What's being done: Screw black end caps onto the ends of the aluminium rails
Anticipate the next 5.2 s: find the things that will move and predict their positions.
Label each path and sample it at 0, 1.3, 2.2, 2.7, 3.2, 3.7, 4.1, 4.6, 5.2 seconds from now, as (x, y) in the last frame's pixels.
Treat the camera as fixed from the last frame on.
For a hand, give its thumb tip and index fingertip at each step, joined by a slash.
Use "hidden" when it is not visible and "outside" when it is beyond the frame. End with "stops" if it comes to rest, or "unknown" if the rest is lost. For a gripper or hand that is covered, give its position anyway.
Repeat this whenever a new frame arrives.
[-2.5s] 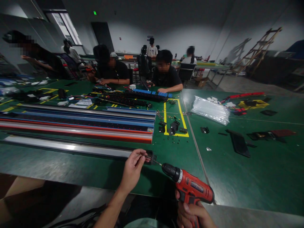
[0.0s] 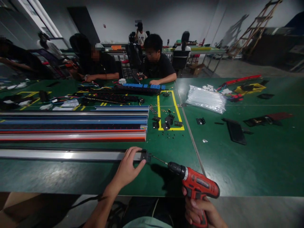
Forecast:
red and black cordless drill: (197, 183) (187, 165) (185, 159) (184, 157) stops
long black and silver aluminium rail: (72, 155) (86, 149) (86, 150) (83, 150) (81, 149) (81, 150) (79, 151) (75, 153) (74, 153)
left hand: (143, 160)/(142, 150) (146, 155)/(145, 153) stops
right hand: (191, 202)/(184, 194) (182, 180)/(177, 174) (182, 170)/(178, 169) (182, 167)/(180, 168) (183, 168)/(179, 166) (183, 167)/(179, 166) (183, 166)/(181, 166) (183, 165)/(180, 164) (183, 168)/(181, 167)

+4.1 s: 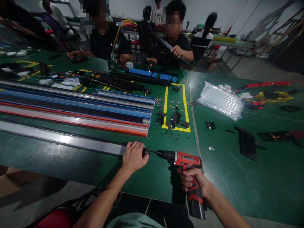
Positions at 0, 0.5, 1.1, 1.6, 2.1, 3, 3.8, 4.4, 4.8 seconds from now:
red and black cordless drill: (186, 163) (186, 163) (186, 163) (186, 164) (188, 168) (188, 177) (187, 167) stops
long black and silver aluminium rail: (71, 141) (68, 142) (67, 142) (66, 142) (63, 145) (58, 152) (65, 145) stops
left hand: (146, 152)/(144, 151) (146, 152)/(144, 151) (147, 152)/(145, 151) (147, 152)/(144, 151) (145, 156)/(144, 153) (144, 160)/(144, 155) (147, 152)/(144, 152) stops
right hand: (184, 174)/(181, 172) (185, 172)/(181, 171) (184, 176)/(182, 174) (184, 177)/(180, 172) (185, 184)/(180, 178) (184, 195)/(179, 188) (183, 179)/(179, 174) stops

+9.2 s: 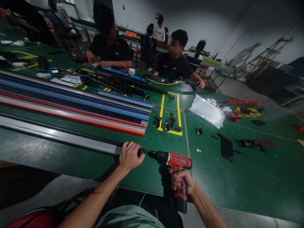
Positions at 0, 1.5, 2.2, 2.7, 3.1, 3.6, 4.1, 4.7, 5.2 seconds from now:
red and black cordless drill: (178, 163) (178, 174) (178, 177) (179, 176) (178, 176) stops
long black and silver aluminium rail: (69, 137) (62, 145) (49, 145) (44, 143) (44, 143) (46, 144) (45, 145) (48, 144) (48, 144)
left hand: (142, 152)/(141, 151) (137, 164)/(137, 160) (137, 166)/(137, 161) stops
right hand: (175, 177)/(172, 173) (175, 191)/(170, 186) (175, 192)/(172, 189) (175, 192)/(172, 189) (175, 192)/(172, 190) (175, 191)/(173, 189) (174, 190)/(171, 188) (174, 192)/(174, 191) (173, 190)/(171, 189)

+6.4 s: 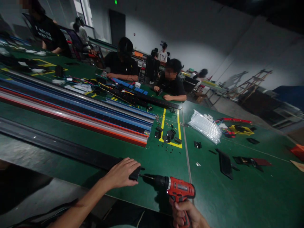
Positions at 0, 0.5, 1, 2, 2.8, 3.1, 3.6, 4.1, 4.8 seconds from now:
long black and silver aluminium rail: (69, 149) (79, 152) (70, 149) (69, 149) (71, 150) stops

